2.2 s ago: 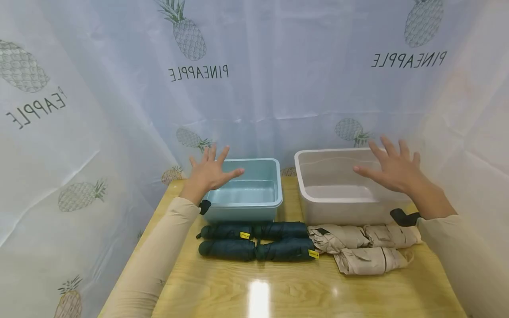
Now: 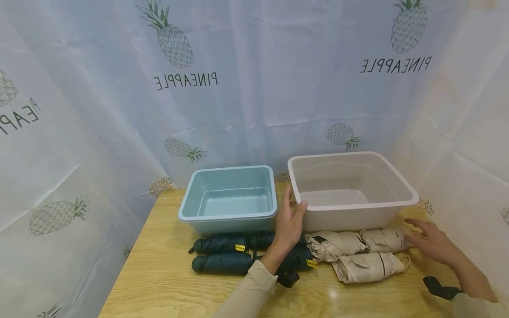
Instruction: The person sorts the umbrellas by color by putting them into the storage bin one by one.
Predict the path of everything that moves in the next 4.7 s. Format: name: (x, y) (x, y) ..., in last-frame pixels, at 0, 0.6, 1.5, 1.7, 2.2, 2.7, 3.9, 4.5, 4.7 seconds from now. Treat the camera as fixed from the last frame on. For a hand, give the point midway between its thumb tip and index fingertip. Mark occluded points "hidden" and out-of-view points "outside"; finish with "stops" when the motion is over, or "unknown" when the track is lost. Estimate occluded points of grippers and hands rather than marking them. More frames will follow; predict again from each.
beige folded umbrella: (387, 240) (388, 239) (392, 239) (391, 238) (388, 236) (387, 236) (386, 223) (375, 208) (369, 197)
right hand: (409, 230) (410, 239) (418, 238) (416, 235) (415, 227) (412, 225) (420, 210) (412, 194) (407, 183)

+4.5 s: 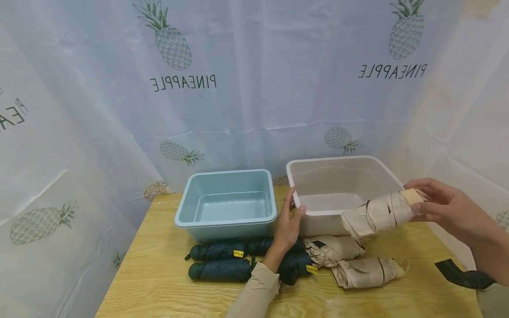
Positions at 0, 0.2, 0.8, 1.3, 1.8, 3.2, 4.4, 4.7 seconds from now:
beige folded umbrella: (381, 214) (376, 202) (355, 174) (338, 168) (327, 170) (312, 185) (319, 192) (322, 194)
right hand: (413, 199) (408, 187) (382, 159) (357, 152) (340, 155) (322, 171) (336, 182) (342, 179)

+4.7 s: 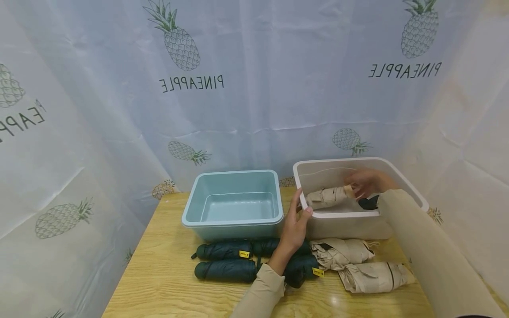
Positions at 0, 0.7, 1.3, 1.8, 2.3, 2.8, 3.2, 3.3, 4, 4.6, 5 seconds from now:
right hand: (350, 181) (339, 172) (348, 176) (373, 193) (410, 209) (414, 236) (405, 254) (405, 258) (404, 274) (404, 277) (408, 274)

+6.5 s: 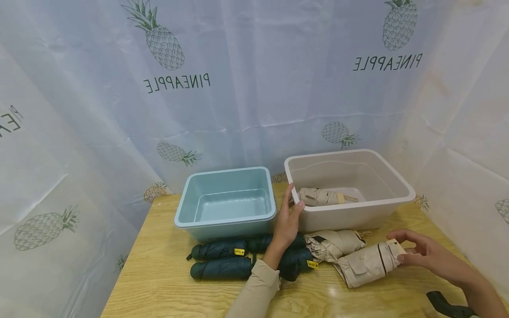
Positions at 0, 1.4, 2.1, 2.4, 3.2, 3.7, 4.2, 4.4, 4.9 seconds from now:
beige folded umbrella: (371, 263) (375, 256) (373, 241) (369, 235) (359, 215) (355, 204) (352, 189) (349, 184) (340, 169)
right hand: (398, 247) (405, 242) (404, 229) (402, 223) (393, 204) (392, 192) (389, 180) (385, 174) (370, 158)

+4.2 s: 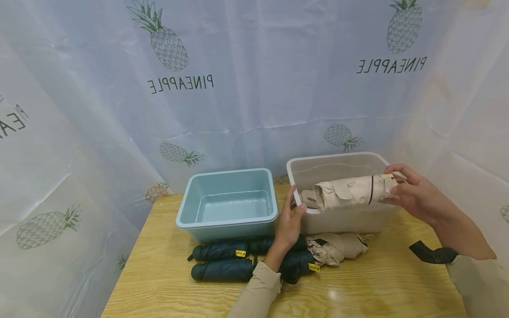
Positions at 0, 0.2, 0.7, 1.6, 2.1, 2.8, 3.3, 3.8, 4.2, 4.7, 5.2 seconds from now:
beige folded umbrella: (355, 192) (352, 186) (343, 171) (329, 164) (325, 168) (323, 176) (321, 180) (323, 183) (324, 185) (326, 189) (326, 189)
right hand: (393, 183) (388, 177) (373, 161) (351, 153) (344, 157) (339, 165) (336, 169) (342, 174) (347, 176) (349, 173) (352, 164)

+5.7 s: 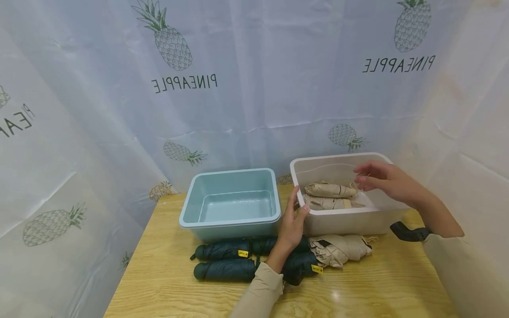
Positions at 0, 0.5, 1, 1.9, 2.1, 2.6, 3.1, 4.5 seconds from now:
right hand: (360, 177) (381, 214) (380, 240) (365, 244) (364, 244) (362, 244) (365, 247) (366, 240)

